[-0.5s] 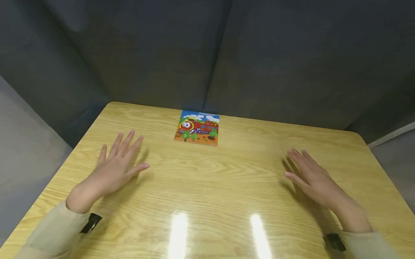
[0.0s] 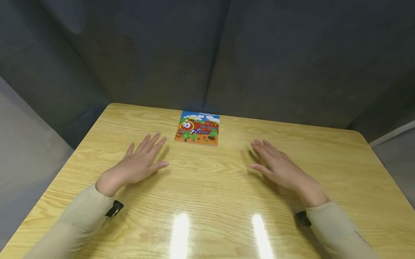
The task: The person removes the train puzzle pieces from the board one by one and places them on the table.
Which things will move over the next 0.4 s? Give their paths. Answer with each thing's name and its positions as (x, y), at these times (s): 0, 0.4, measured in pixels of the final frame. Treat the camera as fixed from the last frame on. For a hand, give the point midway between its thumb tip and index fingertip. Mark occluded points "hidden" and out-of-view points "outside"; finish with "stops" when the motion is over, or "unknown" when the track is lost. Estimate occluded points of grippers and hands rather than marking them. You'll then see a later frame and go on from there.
left hand: (174, 149) (184, 140)
right hand: (256, 154) (243, 145)

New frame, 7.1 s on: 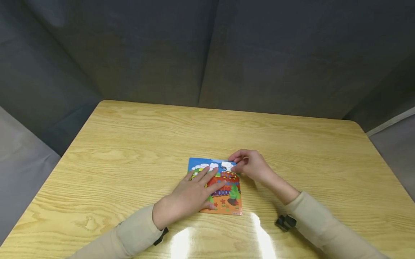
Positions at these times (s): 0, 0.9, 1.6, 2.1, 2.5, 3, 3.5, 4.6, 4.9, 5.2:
puzzle piece with cloud and red carriage roof: (228, 168) (294, 173) (304, 177) stops
right hand: (236, 164) (299, 167) (308, 172) (305, 165) (264, 162) (229, 162) (225, 161) stops

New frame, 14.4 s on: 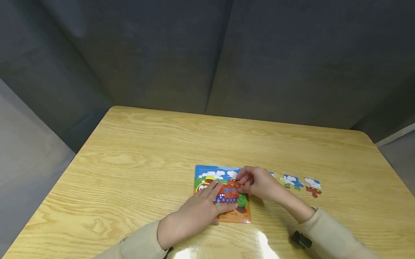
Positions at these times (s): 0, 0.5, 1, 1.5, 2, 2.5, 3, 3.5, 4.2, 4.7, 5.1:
puzzle piece with red carriage and treetop: (237, 194) (236, 194) (237, 194) (274, 196) (313, 208) (319, 211) stops
left hand: (234, 213) (234, 212) (234, 212) (234, 212) (234, 212) (234, 213) (234, 212) (235, 212) (220, 211) stops
right hand: (243, 184) (241, 187) (246, 187) (280, 191) (319, 201) (324, 202) (322, 200) (282, 194) (233, 181) stops

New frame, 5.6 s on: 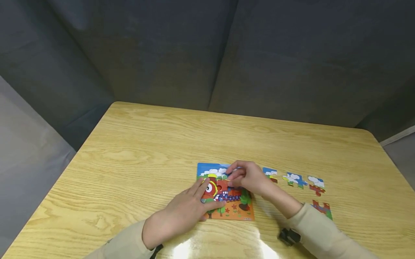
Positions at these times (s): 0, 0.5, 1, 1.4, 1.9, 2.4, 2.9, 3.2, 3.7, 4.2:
puzzle piece with red engine body and purple wheels: (222, 189) (230, 185) (266, 189) (288, 200) (296, 203) stops
left hand: (223, 208) (223, 209) (222, 209) (222, 209) (222, 209) (223, 209) (223, 207) (219, 207) (211, 204) (211, 205)
right hand: (233, 176) (242, 173) (275, 180) (296, 191) (303, 194) (306, 194) (272, 188) (245, 184) (225, 182) (219, 184)

